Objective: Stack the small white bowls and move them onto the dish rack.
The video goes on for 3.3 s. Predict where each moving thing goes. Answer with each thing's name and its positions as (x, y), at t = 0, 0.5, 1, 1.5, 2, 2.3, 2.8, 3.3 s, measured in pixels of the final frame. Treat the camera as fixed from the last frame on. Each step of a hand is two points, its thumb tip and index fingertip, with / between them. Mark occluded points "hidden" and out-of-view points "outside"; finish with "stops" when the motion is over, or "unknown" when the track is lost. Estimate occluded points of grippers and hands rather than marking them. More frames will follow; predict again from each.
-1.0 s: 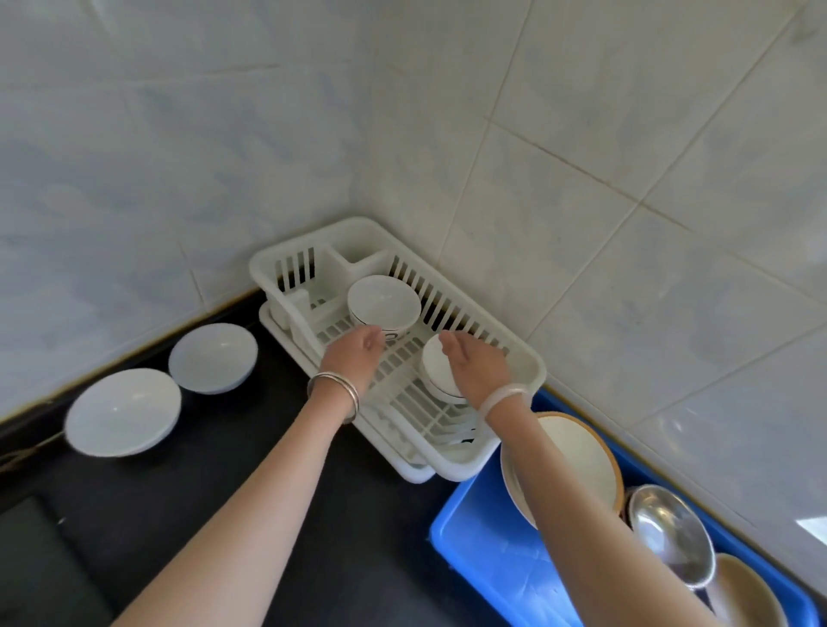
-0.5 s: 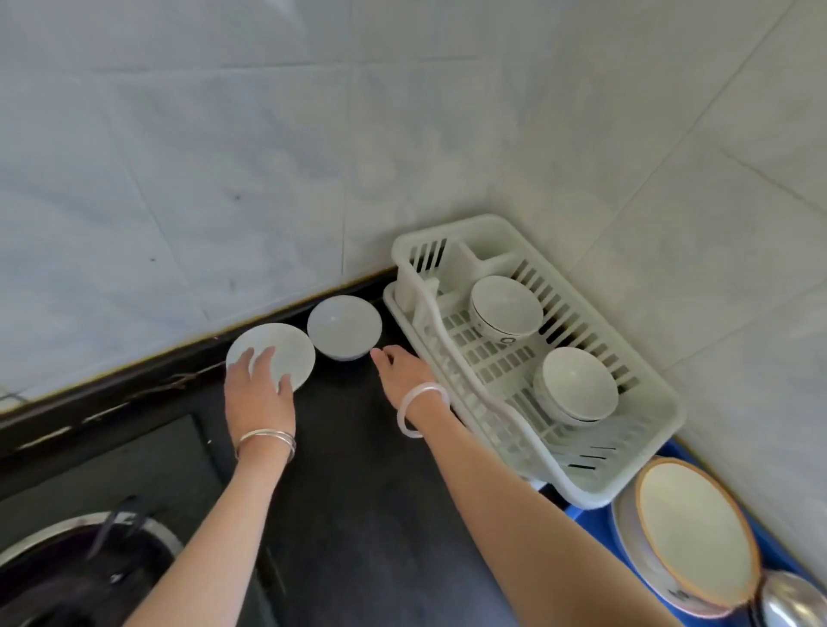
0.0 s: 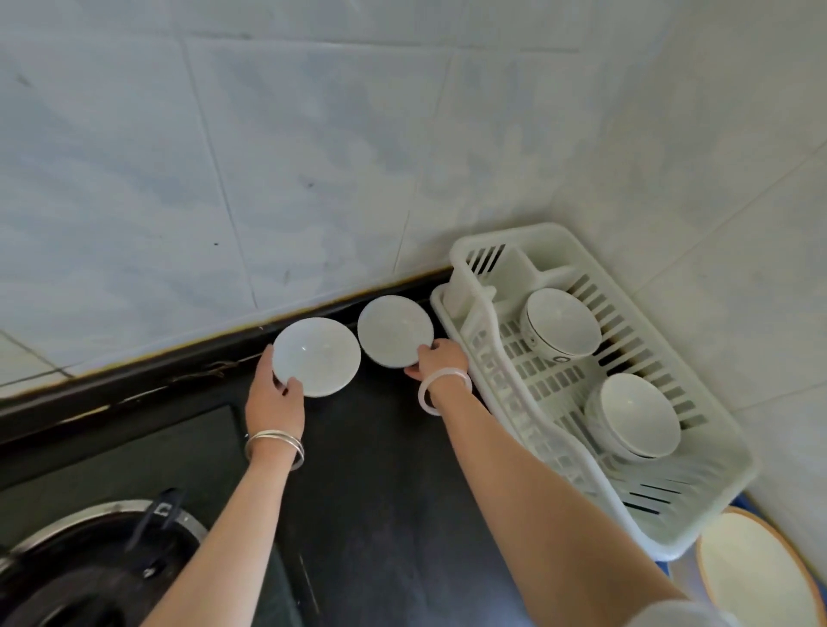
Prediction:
wider white bowl: (317, 357) (315, 370) (319, 368) (350, 351) (547, 332) (573, 368) (564, 391) (560, 397)
small white bowl: (395, 331) (325, 332) (317, 350) (349, 338) (554, 320) (581, 358) (573, 381) (569, 389)
left hand: (290, 380)/(268, 343) (266, 363)/(275, 347) (280, 364)/(276, 345) (308, 343)/(310, 320) (504, 309)/(509, 285) (534, 341)/(550, 327) (533, 347)/(543, 360) (539, 354)/(545, 364)
right hand: (420, 352)/(415, 352) (368, 338)/(367, 346) (355, 349)/(358, 344) (382, 339)/(381, 323) (601, 311)/(590, 324) (623, 357)/(601, 373) (607, 387)/(602, 405) (594, 402)/(584, 419)

